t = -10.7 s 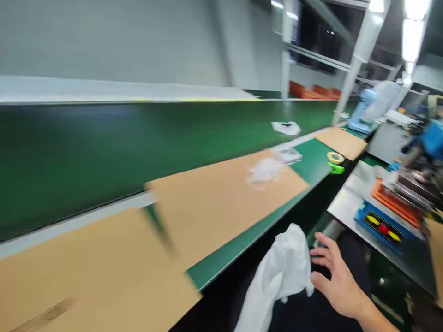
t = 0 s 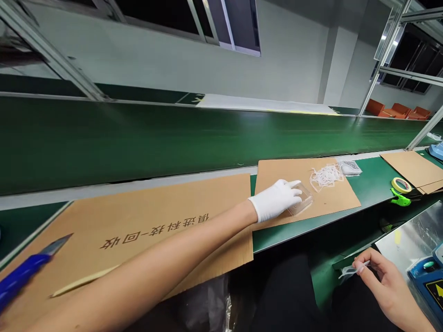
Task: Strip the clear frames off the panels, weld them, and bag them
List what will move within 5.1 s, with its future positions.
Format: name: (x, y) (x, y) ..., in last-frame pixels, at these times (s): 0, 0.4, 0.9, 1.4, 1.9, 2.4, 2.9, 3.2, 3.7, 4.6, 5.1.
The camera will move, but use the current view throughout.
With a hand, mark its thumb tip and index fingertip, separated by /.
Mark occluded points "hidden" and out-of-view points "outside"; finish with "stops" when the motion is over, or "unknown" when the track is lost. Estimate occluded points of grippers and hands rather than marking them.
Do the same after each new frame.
thin translucent white frame: (352, 269) (340, 254) (360, 268) (354, 255) (358, 279) (355, 270) (352, 273) (352, 279) (320, 244) (298, 192) (296, 198)
left hand: (290, 201)/(294, 208) (344, 265)/(342, 260) (306, 207)/(301, 204) (315, 214)/(317, 212) (358, 262)/(364, 268) (348, 268)/(356, 258) (344, 269)/(344, 278) (341, 268)/(337, 272) (314, 236)/(314, 242) (286, 191)/(284, 197) (288, 198)/(287, 199)
right hand: (358, 262)/(358, 271) (342, 249)/(346, 259) (364, 265)/(361, 266) (365, 254)/(357, 254) (366, 268)/(356, 269) (366, 279)/(360, 283) (356, 270)/(356, 267) (347, 264)/(345, 260) (329, 250)/(328, 253) (306, 189)/(310, 193) (307, 194)/(303, 194)

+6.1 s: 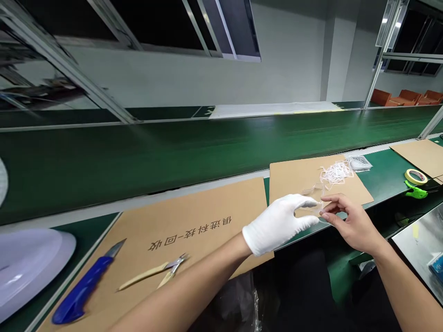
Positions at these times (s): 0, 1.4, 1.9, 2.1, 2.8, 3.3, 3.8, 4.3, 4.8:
thin translucent white frame: (319, 212) (315, 203) (319, 205) (324, 209) (321, 236) (315, 214) (307, 202) (305, 195) (304, 194)
left hand: (321, 218)/(319, 208) (308, 206)/(306, 212) (308, 210)/(308, 212) (316, 206)/(314, 198) (327, 218)/(327, 222) (305, 213)/(305, 218) (300, 196)/(302, 207) (297, 191)/(297, 200) (296, 190)/(295, 198)
right hand: (325, 212)/(321, 201) (322, 194)/(324, 198) (331, 196)/(326, 192) (329, 201)/(322, 193) (330, 234)/(328, 221) (325, 199)/(324, 196) (314, 193)/(314, 193) (311, 184)/(314, 183) (310, 182)/(313, 181)

